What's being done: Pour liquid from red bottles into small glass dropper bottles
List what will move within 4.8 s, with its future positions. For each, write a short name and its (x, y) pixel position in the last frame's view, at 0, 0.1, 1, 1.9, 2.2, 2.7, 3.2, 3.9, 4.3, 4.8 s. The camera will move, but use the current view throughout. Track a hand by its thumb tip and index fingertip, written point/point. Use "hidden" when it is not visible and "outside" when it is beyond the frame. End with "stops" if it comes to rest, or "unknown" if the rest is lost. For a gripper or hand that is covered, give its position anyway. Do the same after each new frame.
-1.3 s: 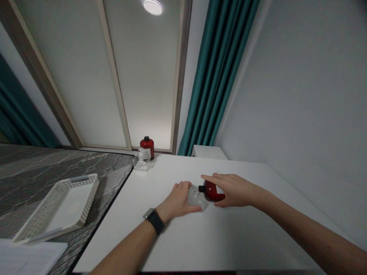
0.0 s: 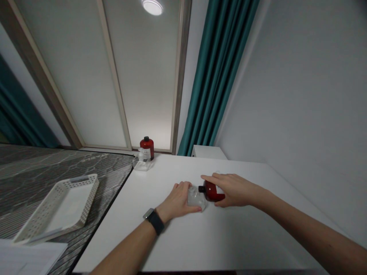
left hand: (200, 210)/(194, 190) (200, 210)/(193, 190) (201, 210)/(194, 190) (201, 213)/(194, 190) (199, 213)/(194, 191) (199, 212)/(194, 191) (199, 216)/(194, 191) (188, 184)/(192, 183) (190, 186)/(192, 187) (190, 186)/(192, 189)

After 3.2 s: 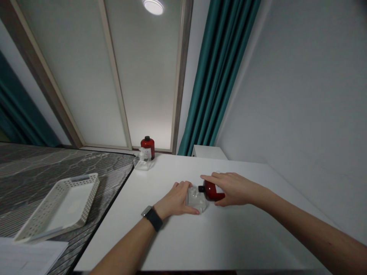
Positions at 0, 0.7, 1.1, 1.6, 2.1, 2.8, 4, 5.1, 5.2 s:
left hand: (199, 216)/(194, 191) (188, 183)/(192, 183) (190, 186)/(192, 186) (190, 185)/(192, 189) stops

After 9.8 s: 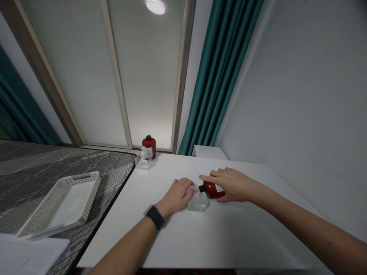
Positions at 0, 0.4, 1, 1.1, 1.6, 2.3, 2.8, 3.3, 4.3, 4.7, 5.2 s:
red bottle: (214, 189) (214, 189) (214, 189) (214, 189) (214, 189) (214, 189) (214, 186) (214, 190) (222, 185) (215, 175) (197, 168)
left hand: (194, 188)/(195, 189) (193, 189)/(195, 189) (193, 188)/(195, 189) (193, 189)/(195, 189) (193, 189)/(195, 189) (193, 189)/(195, 189) (193, 189)/(195, 190) (193, 188)/(194, 190) (192, 188)/(194, 190) (192, 186)/(194, 188) (185, 181)/(187, 182)
right hand: (218, 198)/(200, 178) (218, 197)/(200, 178) (218, 197)/(200, 178) (218, 197)/(200, 178) (218, 197)/(200, 178) (218, 199)/(200, 178) (218, 197)/(201, 174) (218, 202)/(200, 178) (218, 188)/(218, 164) (211, 176)/(216, 163) (194, 170)/(200, 156)

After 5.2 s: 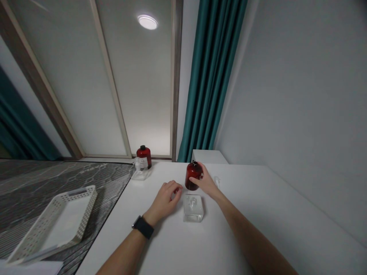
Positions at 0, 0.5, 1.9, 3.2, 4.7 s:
clear square glass bottle: (193, 209) (193, 209) (190, 216) (190, 210) (191, 210)
left hand: (181, 190)/(183, 192) (193, 201)/(193, 191) (193, 204)/(189, 205) (180, 188)/(180, 195) (181, 196)/(184, 199)
right hand: (191, 178)/(196, 162) (208, 204)/(201, 187) (189, 225)/(188, 187) (191, 222)/(190, 194) (217, 188)/(220, 192)

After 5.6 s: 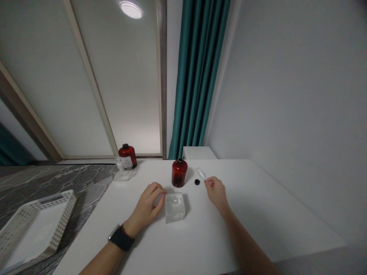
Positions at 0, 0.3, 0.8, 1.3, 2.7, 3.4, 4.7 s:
white pump top with tube: (201, 174) (186, 181) (176, 193) (169, 192) (182, 181) (184, 178) (177, 188)
left hand: (162, 195)/(167, 196) (164, 196)/(166, 194) (167, 194)/(167, 191) (165, 189)/(163, 187) (169, 198)/(168, 183) (169, 211)/(173, 193) (170, 204)/(173, 185)
right hand: (207, 180)/(207, 183) (196, 187)/(195, 189) (188, 195)/(186, 198) (185, 201)/(181, 199) (184, 179)/(190, 179) (186, 181)/(191, 178) (178, 192)/(177, 175)

